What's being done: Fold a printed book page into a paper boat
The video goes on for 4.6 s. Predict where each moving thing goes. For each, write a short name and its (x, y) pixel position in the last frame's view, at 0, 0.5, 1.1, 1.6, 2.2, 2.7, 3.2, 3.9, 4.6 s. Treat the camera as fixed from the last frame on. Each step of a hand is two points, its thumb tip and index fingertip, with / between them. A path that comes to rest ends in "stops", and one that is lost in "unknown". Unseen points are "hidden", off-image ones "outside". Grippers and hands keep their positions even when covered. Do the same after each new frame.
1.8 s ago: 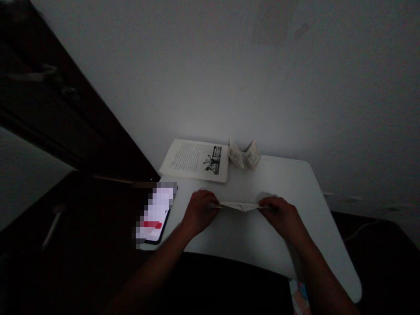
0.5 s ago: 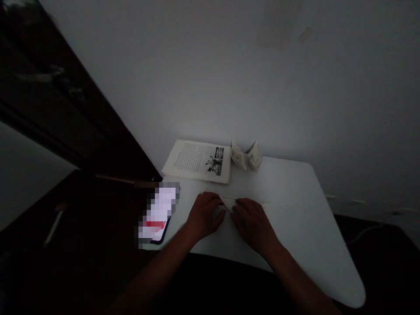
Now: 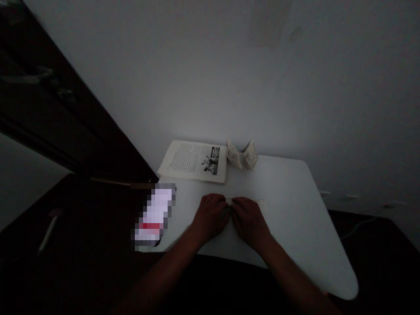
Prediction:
folded printed book page: (230, 204) (235, 210) (236, 212) (234, 211) (242, 212) (245, 211) (242, 211) (230, 205) (228, 205)
left hand: (228, 213)/(229, 209) (230, 216)/(230, 208) (238, 225)/(232, 205) (220, 205)/(216, 196) (236, 223)/(238, 208) (236, 223)/(238, 207) (236, 223)/(237, 206) (217, 213)/(220, 192) (217, 209)/(220, 205)
right hand: (235, 213)/(229, 208) (243, 220)/(240, 210) (245, 220)/(243, 208) (246, 219)/(243, 209) (245, 220)/(251, 208) (246, 222)/(258, 207) (247, 228)/(244, 221) (234, 214)/(234, 202) (238, 216)/(231, 210)

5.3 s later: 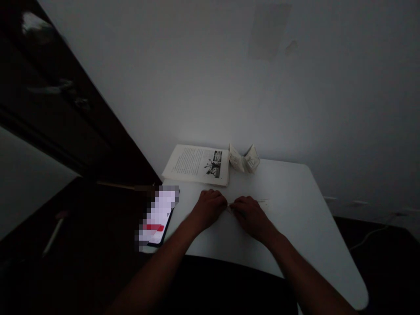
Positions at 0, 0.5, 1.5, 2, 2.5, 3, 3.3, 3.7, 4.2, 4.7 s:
left hand: (225, 206)/(225, 207) (224, 205)/(224, 201) (228, 207)/(229, 206) (221, 197)/(223, 197) (227, 199)/(226, 199) (231, 206)/(227, 198) (228, 201)/(226, 198) (227, 200)/(226, 200) (226, 200)/(223, 198) (231, 206)/(225, 200)

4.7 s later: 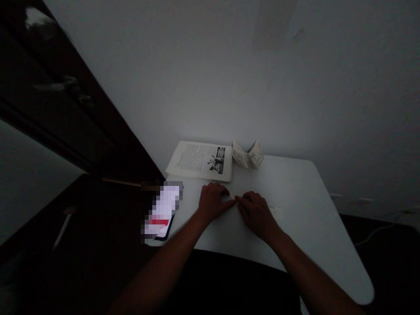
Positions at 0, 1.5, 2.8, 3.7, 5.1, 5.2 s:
folded printed book page: (235, 206) (233, 203) (236, 205) (241, 211) (245, 218) (245, 218)
left hand: (235, 202)/(228, 196) (228, 193)/(225, 190) (235, 204)/(231, 196) (223, 201)/(223, 196) (258, 198)/(255, 203) (258, 200)/(255, 204)
right hand: (241, 206)/(236, 197) (240, 205)/(235, 198) (239, 206)/(233, 199) (262, 203)/(260, 203) stops

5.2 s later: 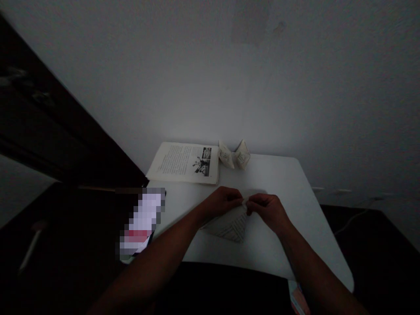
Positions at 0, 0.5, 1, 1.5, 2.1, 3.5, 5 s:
folded printed book page: (231, 223) (232, 226) (230, 229) (232, 231) (232, 231) (233, 224) (239, 194)
left hand: (243, 203)/(241, 207) (245, 203)/(243, 209) (244, 205)/(242, 210) (246, 209)/(243, 213) (246, 207)/(243, 211) (244, 198)/(241, 203) (234, 185)/(235, 188)
right hand: (247, 204)/(246, 204) (247, 207)/(251, 208) (249, 202)/(247, 205) (248, 203)/(251, 214) (246, 206)/(253, 217) (244, 206)/(252, 216) (255, 194)/(253, 192)

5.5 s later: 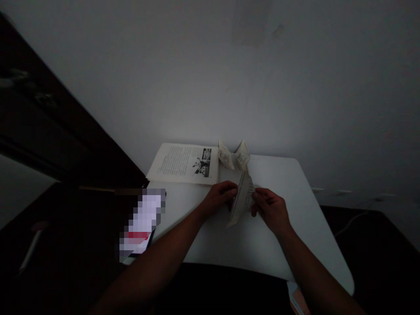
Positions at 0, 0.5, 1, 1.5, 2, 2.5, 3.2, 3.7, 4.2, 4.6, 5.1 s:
folded printed book page: (241, 198) (243, 198) (243, 198) (241, 198) (242, 198) (241, 198) (241, 198) (239, 199) (240, 199) (240, 197) (248, 190)
left hand: (238, 190)/(238, 191) (237, 189)/(240, 194) (236, 188)/(237, 194) (236, 190)/(234, 185) (237, 190)/(234, 188) (237, 190)/(239, 199) (234, 195)/(248, 195) (241, 196)/(243, 195) (240, 195)/(240, 200) stops
right hand: (255, 195)/(253, 192) (257, 195)/(255, 191) (256, 196)/(255, 192) (255, 196)/(254, 192) (255, 196)/(254, 193) (254, 195)/(252, 193) (256, 195)/(249, 190) (250, 203)/(249, 187) (245, 215)/(246, 188) (245, 212)/(246, 190) (251, 200)/(251, 203)

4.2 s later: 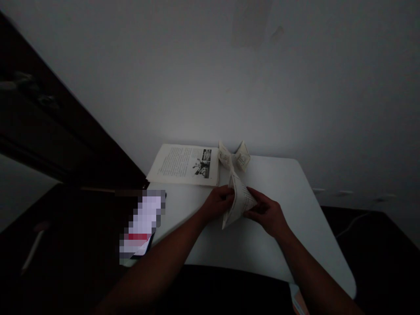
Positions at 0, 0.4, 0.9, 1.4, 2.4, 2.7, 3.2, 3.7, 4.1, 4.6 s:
folded printed book page: (240, 200) (240, 199) (248, 191) (247, 192) (246, 195) (244, 198) (239, 211) (239, 210) (240, 212) (238, 215)
left hand: (240, 196)/(240, 202) (237, 190)/(238, 202) (233, 190)/(240, 200) (236, 196)/(233, 190) (234, 189)/(230, 195) (235, 190)/(231, 193) (237, 196)/(232, 195) (239, 194)/(241, 192) (238, 193)/(242, 195) (239, 196)/(240, 199)
right hand: (244, 216)/(246, 190) (244, 214)/(246, 192) (251, 201)/(251, 204) (250, 199)/(251, 206) (249, 200)/(249, 202) (250, 202)/(249, 195) (244, 198)/(245, 200) (247, 198)/(248, 199) (246, 198)/(248, 199) (245, 199)/(247, 202)

